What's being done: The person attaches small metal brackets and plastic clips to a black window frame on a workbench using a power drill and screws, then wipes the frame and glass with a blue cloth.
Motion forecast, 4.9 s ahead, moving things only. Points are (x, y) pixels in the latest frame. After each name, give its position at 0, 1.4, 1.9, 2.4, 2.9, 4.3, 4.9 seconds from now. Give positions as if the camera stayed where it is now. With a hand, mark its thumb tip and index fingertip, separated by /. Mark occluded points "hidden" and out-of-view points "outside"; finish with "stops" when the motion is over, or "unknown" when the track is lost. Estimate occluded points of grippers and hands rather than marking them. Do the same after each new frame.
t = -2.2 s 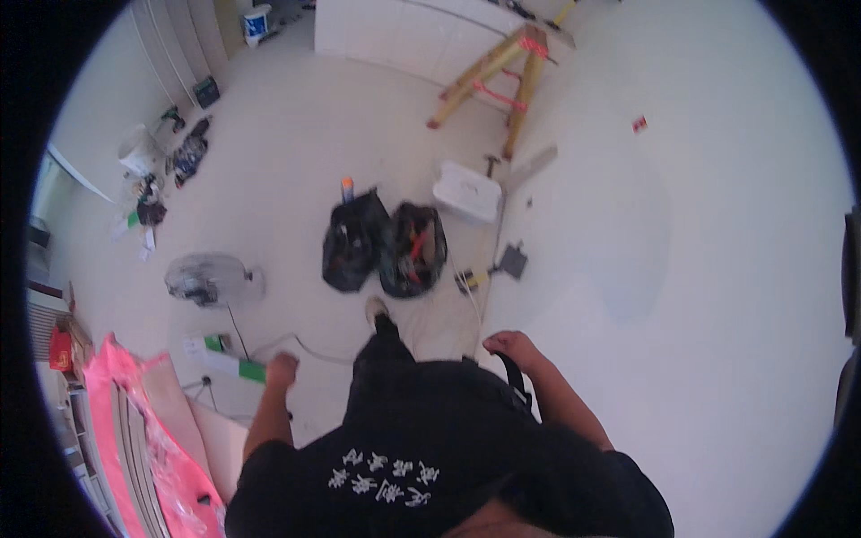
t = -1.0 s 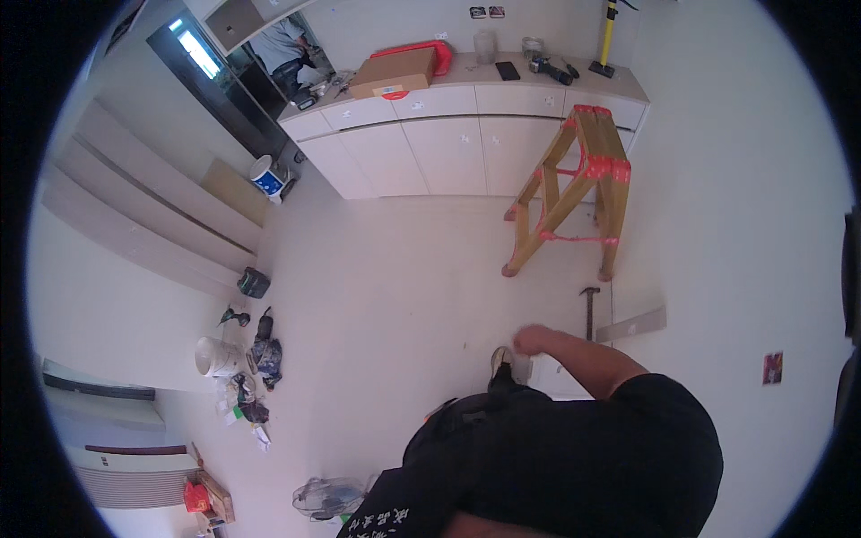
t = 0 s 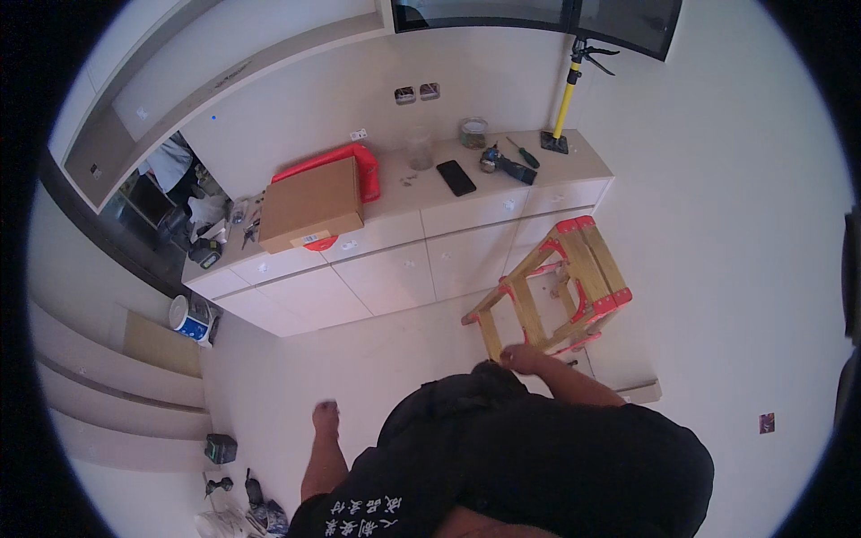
blue cordless drill with red bit: (506, 165) (513, 150) (406, 212) (280, 296) (199, 398) outside outside
left hand: (341, 404)/(344, 406) (370, 388)/(369, 396) (402, 463)/(402, 466) (453, 510)/(456, 510) (437, 494)/(444, 494) outside outside
right hand: (506, 364)/(509, 360) (515, 171)/(514, 153) (410, 241)/(393, 220) (299, 317)/(276, 313) (216, 407)/(211, 418) outside outside

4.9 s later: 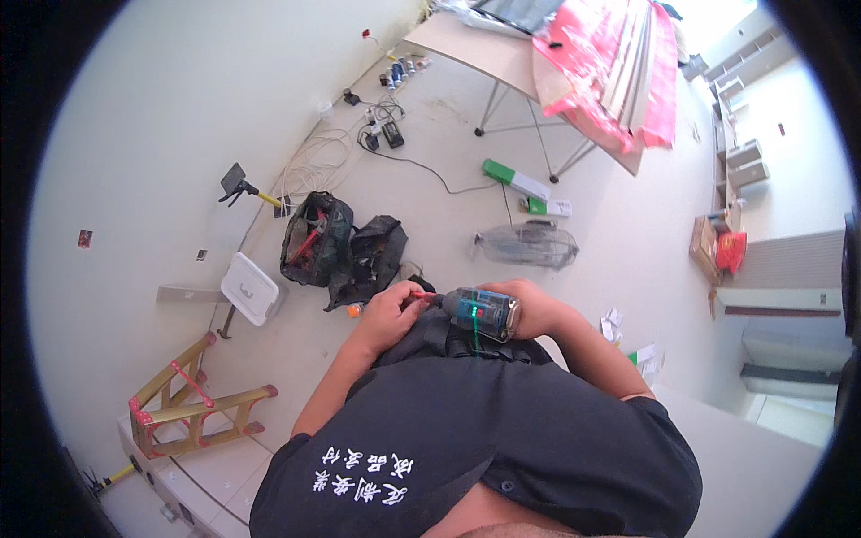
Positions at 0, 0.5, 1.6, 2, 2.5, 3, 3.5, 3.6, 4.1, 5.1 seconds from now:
blue cordless drill with red bit: (479, 312) (406, 188) (410, 37) (392, 9) outside outside outside outside outside outside
left hand: (419, 302)/(419, 299) (343, 199)/(345, 193) (293, 165)/(296, 170) (262, 84)/(264, 90) (303, 32)/(303, 38) (332, 20)/(329, 25) (372, 3)/(368, 7) (379, 4)/(375, 8) outside outside
right hand: (496, 333)/(474, 297) (426, 196)/(398, 171) (399, 46)/(409, 40) (376, 16)/(382, 15) outside outside outside outside outside outside

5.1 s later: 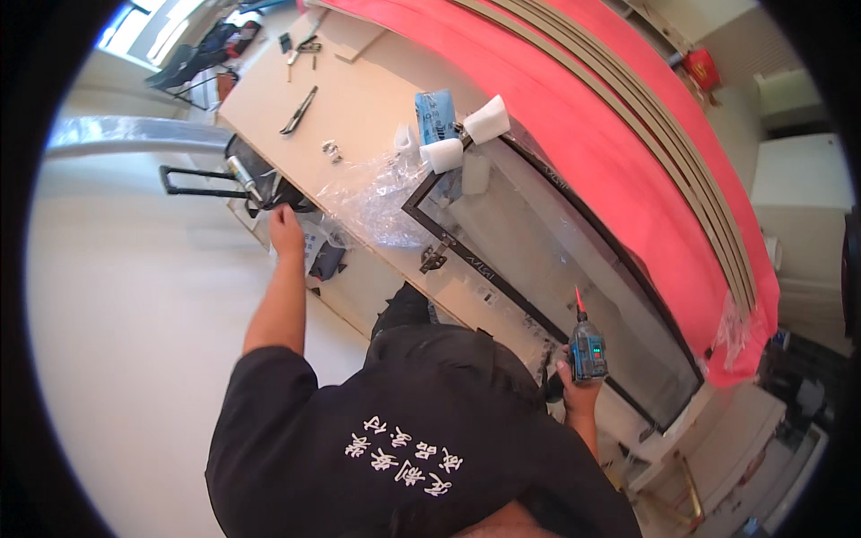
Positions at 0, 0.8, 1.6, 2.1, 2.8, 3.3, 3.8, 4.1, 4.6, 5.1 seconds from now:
blue cordless drill with red bit: (585, 354) (572, 350) (580, 286) (584, 292) (598, 308) stops
small clear screw packet: (331, 151) (341, 149) (361, 251) (491, 308) (527, 326) (404, 203) (393, 204) (378, 199) (375, 185) (375, 181)
left hand: (287, 208)/(289, 208) (344, 156)/(347, 147) (354, 234)/(360, 237) (486, 299)/(485, 297) (514, 318)/(511, 313) (400, 201)/(396, 206) (384, 203)/(397, 194) (374, 196)/(381, 191) (380, 178)/(380, 175) (380, 168)/(378, 175)
right hand: (558, 364)/(574, 346) (551, 365)/(583, 343) (585, 307)/(599, 280) (591, 315)/(607, 288) (524, 337)/(525, 325) (425, 245)/(437, 233) (403, 213)/(401, 197) (382, 206)/(382, 205) (392, 178)/(388, 180) (385, 186)/(395, 180)

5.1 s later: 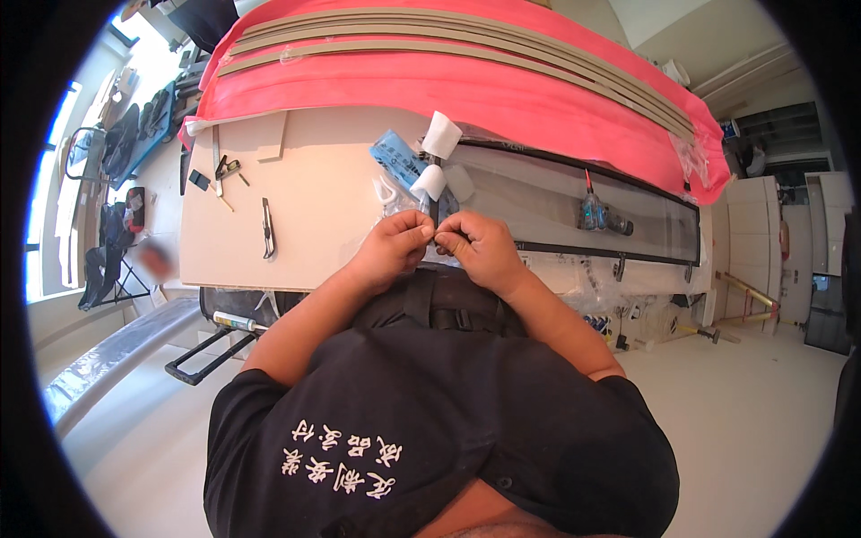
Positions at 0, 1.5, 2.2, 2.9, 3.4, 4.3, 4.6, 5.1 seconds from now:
small clear screw packet: (435, 239) (441, 240) (438, 249) (444, 241) (446, 240) (444, 232) (454, 231) (467, 233)
left hand: (429, 228)/(430, 234) (430, 234)/(432, 235) (432, 242)/(429, 242) (433, 238)/(432, 238) (437, 239)/(436, 236) (437, 219)/(437, 224) (435, 225)/(435, 230) (333, 226)/(335, 230)
right hand: (440, 238)/(441, 229) (444, 243)/(446, 239) (447, 252)/(452, 249) (454, 246)/(460, 245) (453, 238)/(452, 236) (447, 232)/(451, 233) (465, 217)/(464, 217) (475, 219)/(473, 219)

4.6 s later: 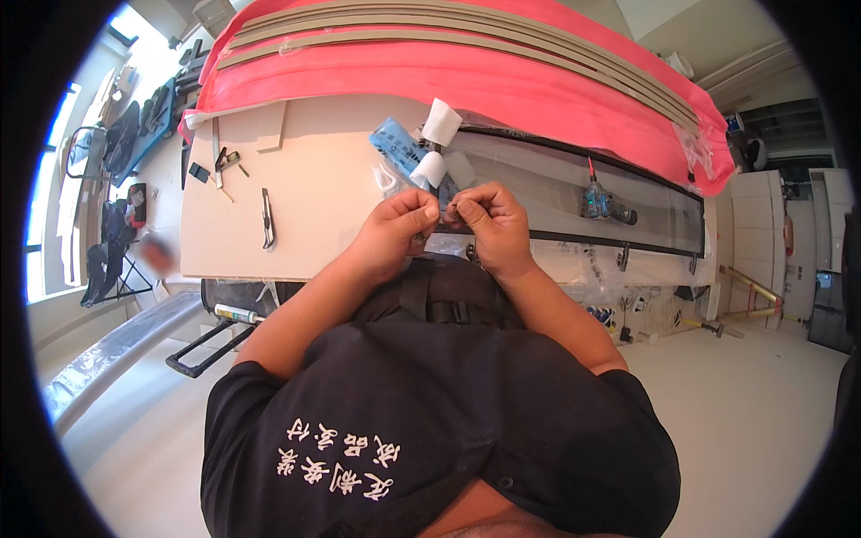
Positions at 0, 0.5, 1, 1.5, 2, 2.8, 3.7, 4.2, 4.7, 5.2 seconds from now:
small clear screw packet: (452, 215) (465, 218) (435, 224) (429, 218) (436, 218) hidden hidden hidden hidden hidden
small clear screw packet: hidden hidden (313, 214) (313, 214) (313, 214) (313, 214) (313, 214) (313, 211) (362, 195) (392, 226)
bunch of small dark screws: hidden hidden hidden hidden (402, 232) (305, 237) (297, 236) stops
left hand: (432, 209)/(432, 215) (332, 215)/(334, 219) (370, 193)/(394, 202) (420, 208)/(431, 216) (406, 200)/(431, 209) (308, 227)/(311, 219) (275, 225)/(277, 222) (316, 215)/(315, 213) (369, 205)/(374, 196) (401, 217)/(403, 220)
right hand: (463, 201)/(462, 201) (473, 204)/(471, 203) (434, 230)/(429, 217) (432, 233)/(430, 209) (438, 229)/(441, 208) (533, 305)/(536, 302) (551, 321)/(554, 324) (552, 338)/(553, 331) (480, 236)/(480, 224) (409, 222)/(416, 219)

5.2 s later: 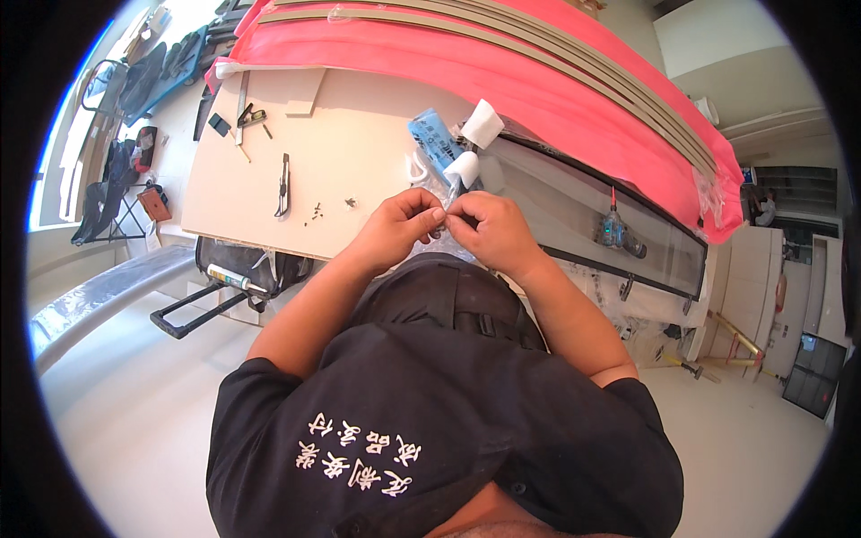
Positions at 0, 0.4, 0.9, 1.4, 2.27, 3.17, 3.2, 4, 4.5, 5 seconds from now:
small clear screw packet: (441, 222) (447, 227) (455, 223) (470, 221) (460, 224) (464, 212) (466, 215) (470, 219) (475, 226) (478, 213)
left hand: (441, 212)/(441, 216) (448, 205)/(450, 212) (455, 201)/(455, 210) (461, 221)/(462, 210) (457, 203)/(461, 211) (449, 186)/(458, 191) (452, 186)/(461, 192) (450, 196)/(469, 206) (463, 205)/(471, 213) (445, 188)/(472, 199)
right hand: (451, 219)/(456, 217) (455, 229)/(465, 226) (469, 231)/(470, 221) (473, 216)/(472, 214) (468, 218)/(474, 215) (480, 244)/(480, 242) (477, 238)/(475, 240) (482, 225)/(487, 223) (483, 223)/(489, 221) (490, 220)/(494, 222)

